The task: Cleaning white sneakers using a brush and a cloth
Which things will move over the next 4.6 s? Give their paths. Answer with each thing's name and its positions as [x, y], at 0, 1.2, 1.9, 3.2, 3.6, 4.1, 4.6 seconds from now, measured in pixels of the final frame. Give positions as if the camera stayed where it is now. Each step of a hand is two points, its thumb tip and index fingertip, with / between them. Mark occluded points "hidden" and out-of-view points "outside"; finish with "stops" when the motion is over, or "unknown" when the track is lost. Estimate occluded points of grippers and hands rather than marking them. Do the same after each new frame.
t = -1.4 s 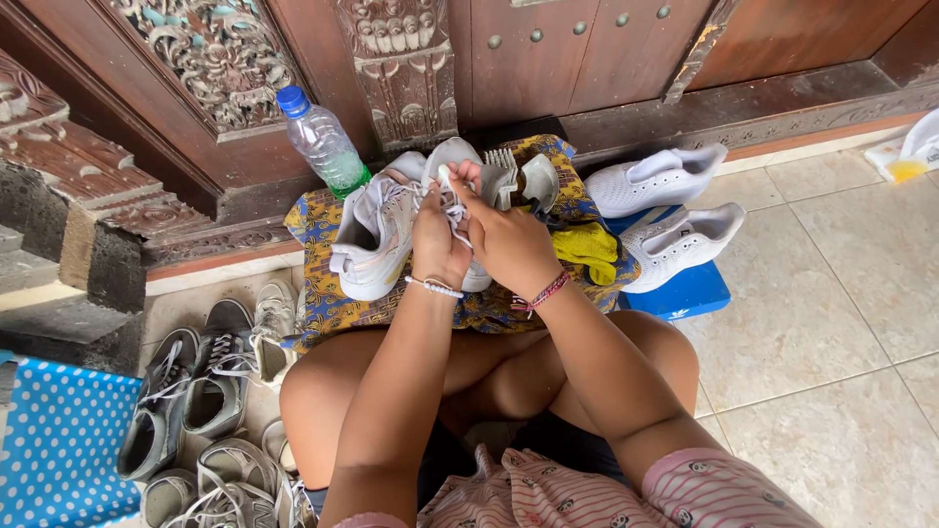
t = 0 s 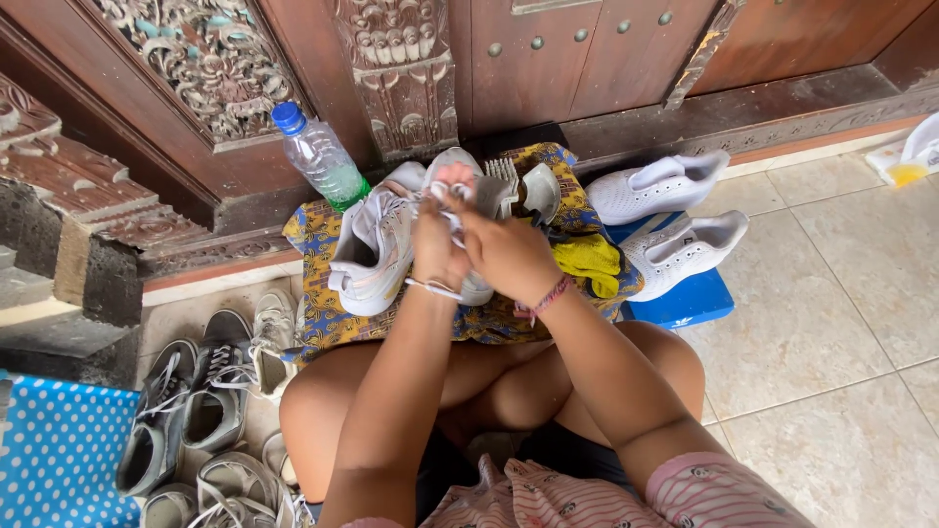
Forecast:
white shoelaces: [453, 220] [443, 198] [434, 205] [464, 227] [458, 224] [459, 214] [464, 220]
white toothbrush: [452, 207] [451, 184] [448, 222] [471, 196] [469, 213] [465, 212] [463, 203]
left hand: [434, 194]/[453, 177] [445, 189]/[463, 171] [418, 195]/[423, 171] [462, 195]/[465, 173] [425, 184]/[452, 168] [434, 189]/[455, 169] [443, 202]/[466, 181]
right hand: [468, 233]/[451, 214] [464, 210]/[439, 177] [468, 241]/[443, 221] [494, 218]/[464, 185] [484, 234]/[456, 196] [485, 227]/[463, 214] [486, 221]/[456, 199]

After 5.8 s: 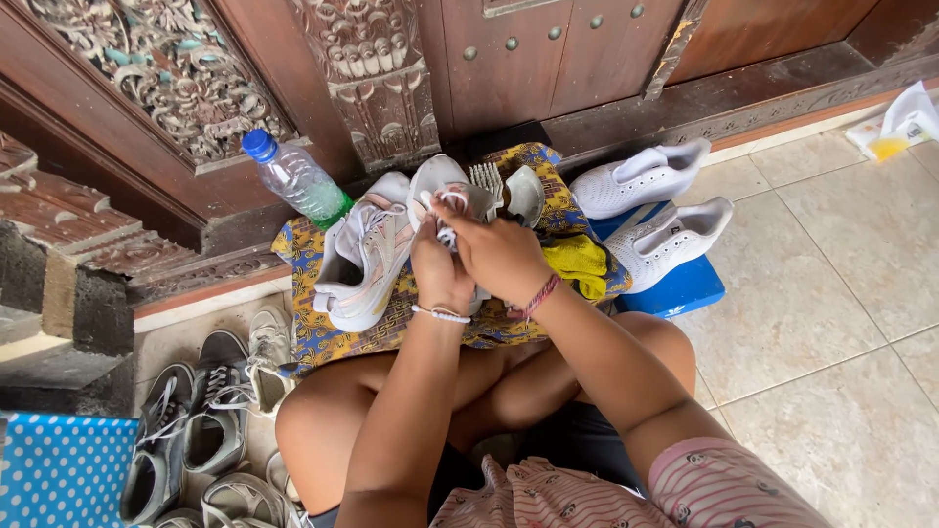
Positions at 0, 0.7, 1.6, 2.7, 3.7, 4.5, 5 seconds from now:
white shoelaces: [446, 224] [447, 231] [469, 225] [470, 234] [448, 225] [443, 239] [432, 230]
white toothbrush: [442, 214] [461, 199] [540, 199] [534, 200] [457, 237] [452, 239] [443, 236]
left hand: [430, 223]/[449, 204] [404, 214]/[425, 198] [457, 190]/[452, 190] [463, 192]/[453, 198] [425, 201]/[439, 199] [416, 200]/[424, 184] [406, 197]/[417, 176]
right hand: [462, 234]/[438, 207] [482, 220]/[451, 182] [541, 210]/[541, 188] [542, 216]/[543, 213] [469, 248]/[453, 234] [467, 255]/[447, 230] [463, 257]/[440, 239]

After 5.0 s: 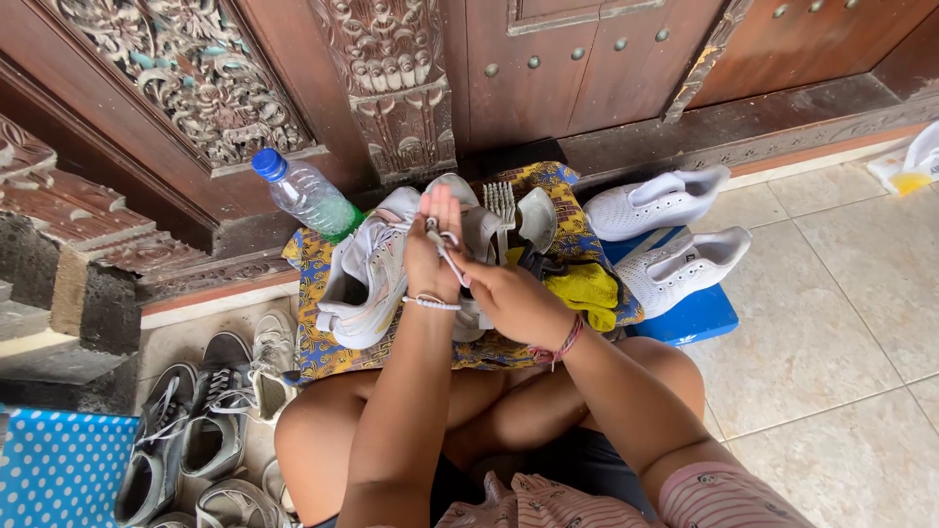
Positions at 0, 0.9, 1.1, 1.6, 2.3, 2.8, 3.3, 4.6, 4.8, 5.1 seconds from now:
white toothbrush: [455, 258] [464, 231] [460, 254] [460, 238] [454, 252] [454, 249] [456, 241] [456, 241] [462, 227] [461, 231]
left hand: [419, 214]/[431, 194] [443, 222]/[457, 201] [425, 214]/[438, 191] [439, 226]/[454, 204] [421, 218]/[436, 196] [421, 215]/[436, 193] [424, 216]/[444, 190] [427, 210]/[447, 190] [441, 214]/[461, 194] [435, 217]/[456, 195]
right hand: [474, 281]/[451, 261] [478, 255]/[448, 212] [477, 271]/[445, 232] [477, 264]/[449, 227] [470, 266]/[441, 237] [476, 267]/[443, 238] [473, 264]/[445, 233] [482, 268]/[453, 235] [487, 258]/[459, 219] [481, 262]/[452, 223]

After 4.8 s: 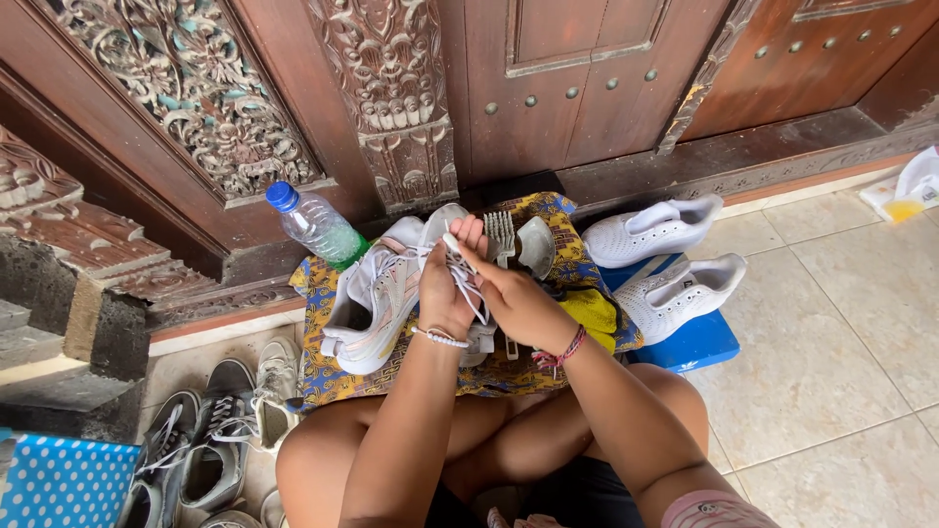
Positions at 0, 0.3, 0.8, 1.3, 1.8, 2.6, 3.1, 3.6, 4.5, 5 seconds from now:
white shoelaces: [462, 277] [459, 278] [460, 278] [462, 283] [462, 280] [465, 288] [455, 289] [458, 289] [442, 262] [439, 267]
white toothbrush: [464, 254] [462, 257] [459, 252] [461, 261] [461, 255] [457, 256] [451, 260] [454, 257] [456, 277] [451, 281]
left hand: [443, 241]/[462, 222] [437, 244]/[458, 223] [438, 242]/[464, 222] [437, 247]/[457, 227] [438, 246]/[462, 223] [446, 254]/[464, 237] [434, 244]/[453, 227] [437, 243]/[458, 223] [428, 250]/[444, 234] [421, 254]/[432, 242]
right hand: [487, 284]/[460, 246] [481, 287]/[454, 250] [483, 286]/[454, 245] [481, 292]/[455, 256] [486, 283]/[459, 257] [478, 275]/[449, 244] [471, 284]/[443, 258] [473, 285]/[447, 253] [473, 298]/[448, 283] [470, 303]/[449, 285]

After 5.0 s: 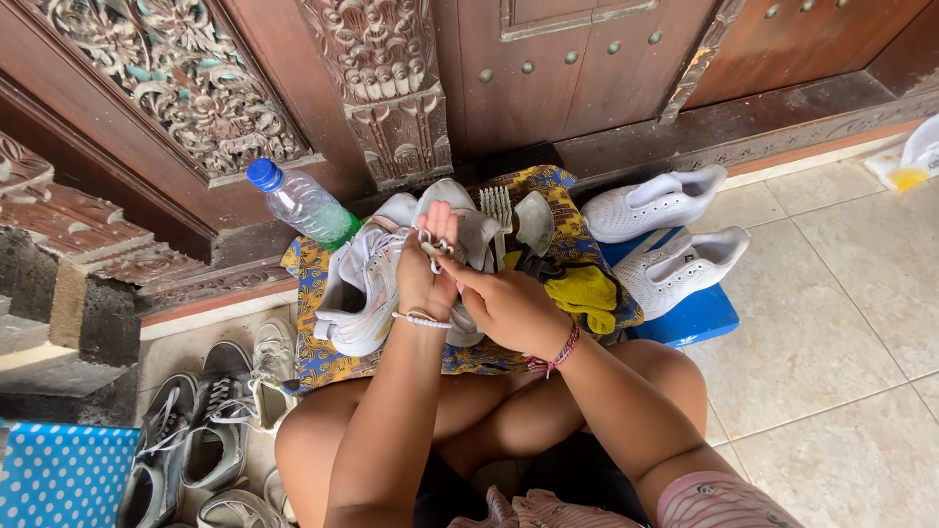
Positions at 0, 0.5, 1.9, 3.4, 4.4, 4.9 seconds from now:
white toothbrush: [446, 264] [441, 266] [445, 263] [460, 257] [539, 243] [524, 226]
left hand: [415, 234]/[427, 220] [405, 235]/[413, 227] [402, 227]/[435, 213] [422, 233]/[409, 223] [423, 226]/[442, 231] [421, 227]/[442, 229]
right hand: [467, 286]/[444, 267] [470, 288]/[439, 266] [467, 286]/[436, 264] [481, 279]/[453, 243] [560, 268]/[545, 244] [548, 246]/[522, 214]

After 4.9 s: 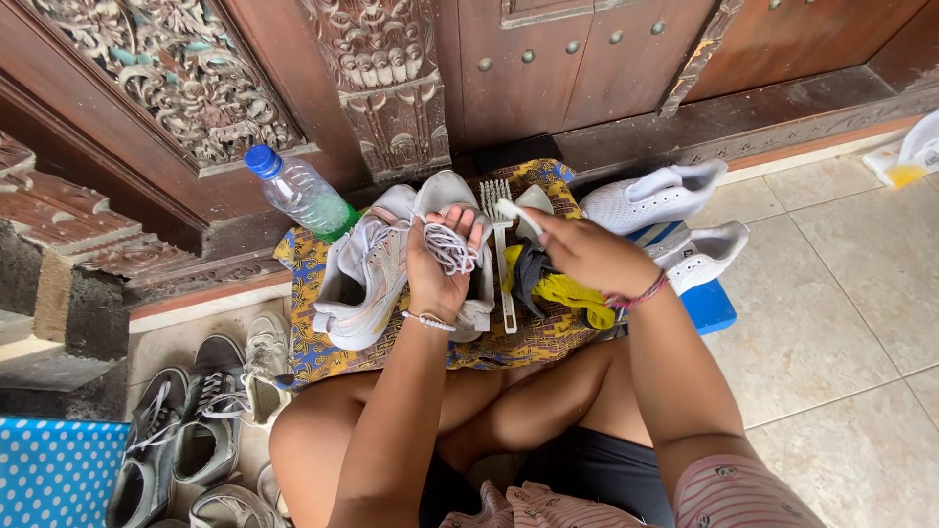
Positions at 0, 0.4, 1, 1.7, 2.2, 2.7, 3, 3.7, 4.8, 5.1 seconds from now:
white shoelaces: [448, 246] [456, 252] [450, 260] [439, 250] [436, 254] [432, 247] [444, 241] [428, 243] [420, 235] [421, 236]
white toothbrush: [525, 219] [446, 230] [441, 232] [439, 245] [440, 238] [434, 238] [452, 227] [446, 247] [443, 267] [439, 260]
left hand: [419, 219]/[441, 221] [456, 228]/[454, 202] [452, 237]/[430, 196] [436, 234]/[415, 198] [432, 245]/[433, 215] [415, 229]/[427, 199] [434, 233]/[438, 204] [394, 226]/[430, 207] [403, 220]/[423, 193] [410, 209]/[435, 192]
right hand: [549, 239]/[523, 207] [473, 264]/[445, 223] [464, 259]/[442, 231] [462, 273]/[440, 253] [465, 267]/[436, 232] [461, 269]/[438, 250] [474, 258]/[446, 227] [474, 275]/[440, 243] [472, 289]/[441, 272] [469, 280]/[436, 268]

